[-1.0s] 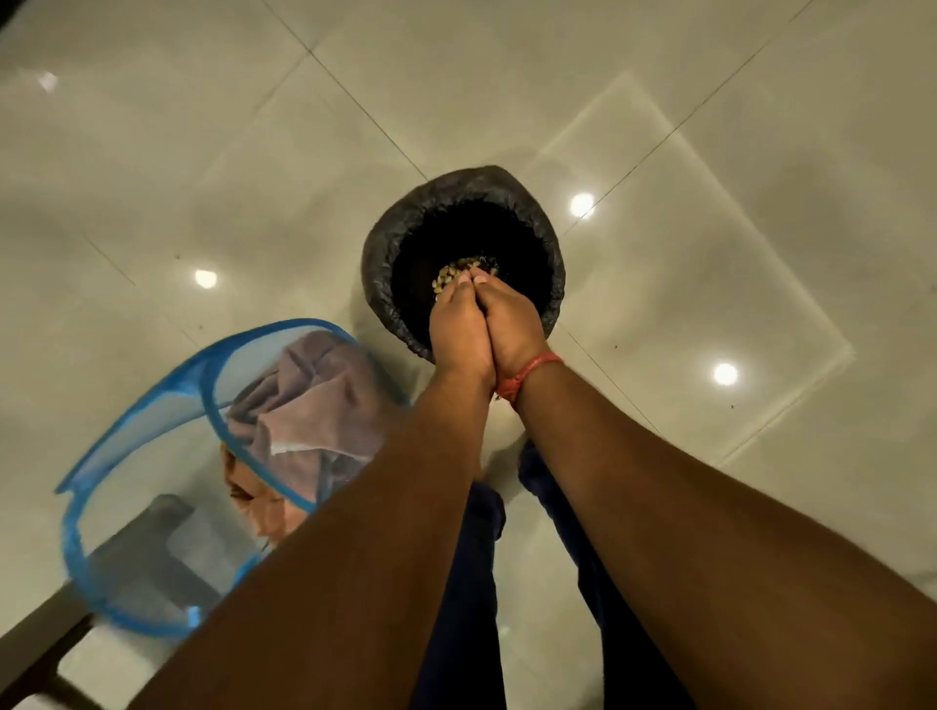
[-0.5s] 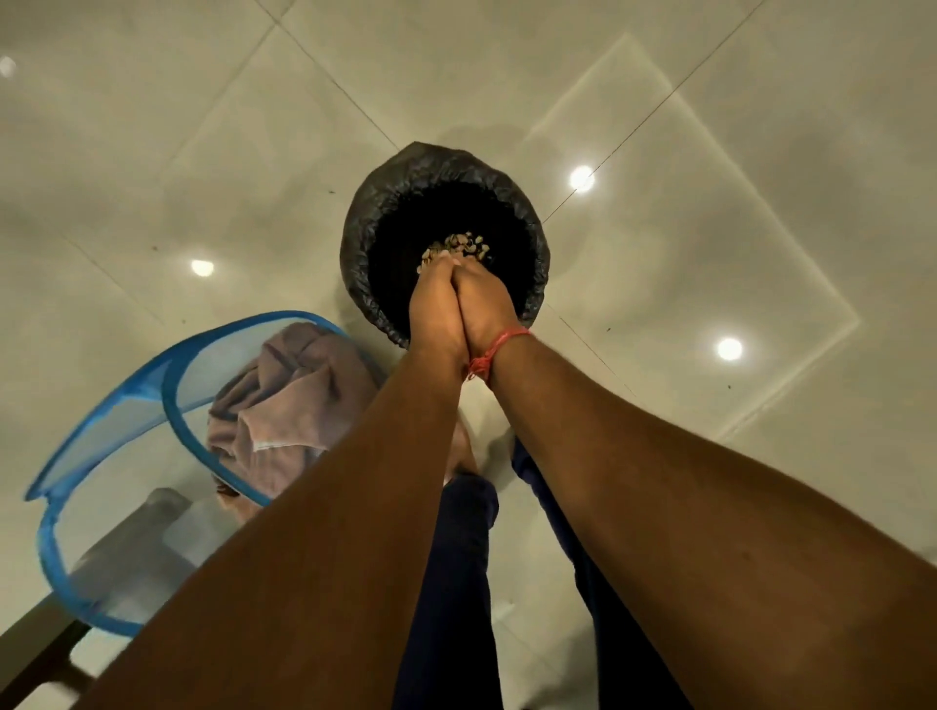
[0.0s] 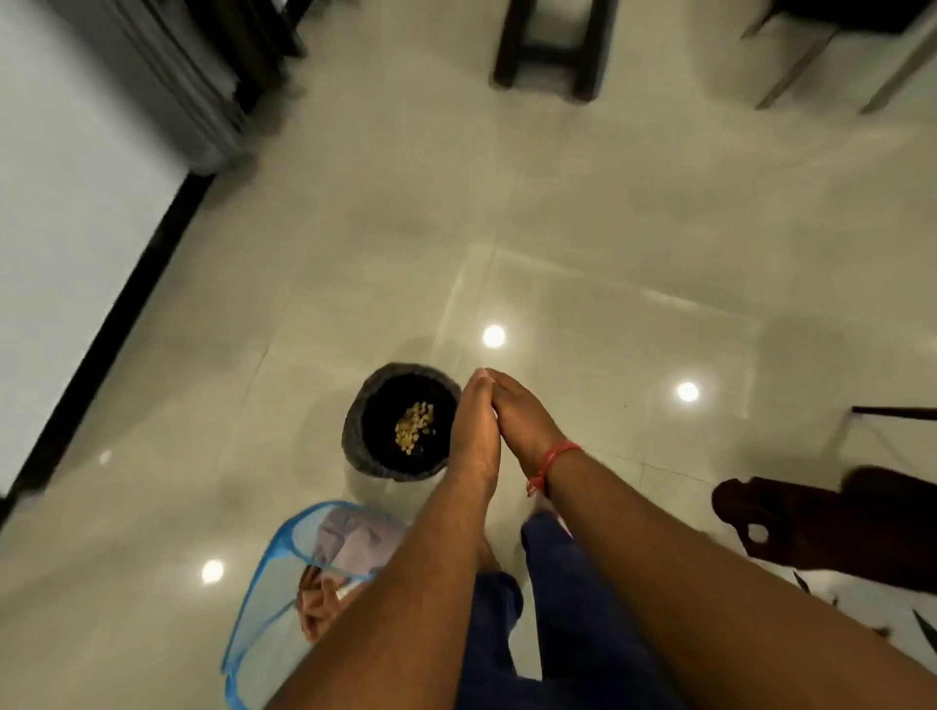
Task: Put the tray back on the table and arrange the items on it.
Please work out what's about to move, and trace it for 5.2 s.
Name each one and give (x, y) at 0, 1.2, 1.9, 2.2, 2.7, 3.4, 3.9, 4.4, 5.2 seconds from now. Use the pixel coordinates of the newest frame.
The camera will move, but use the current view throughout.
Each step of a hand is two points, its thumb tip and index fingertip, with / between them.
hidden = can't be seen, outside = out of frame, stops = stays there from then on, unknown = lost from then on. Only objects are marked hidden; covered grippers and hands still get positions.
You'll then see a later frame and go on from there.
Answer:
right hand: (482, 388)/(463, 388) outside outside outside outside outside outside unknown

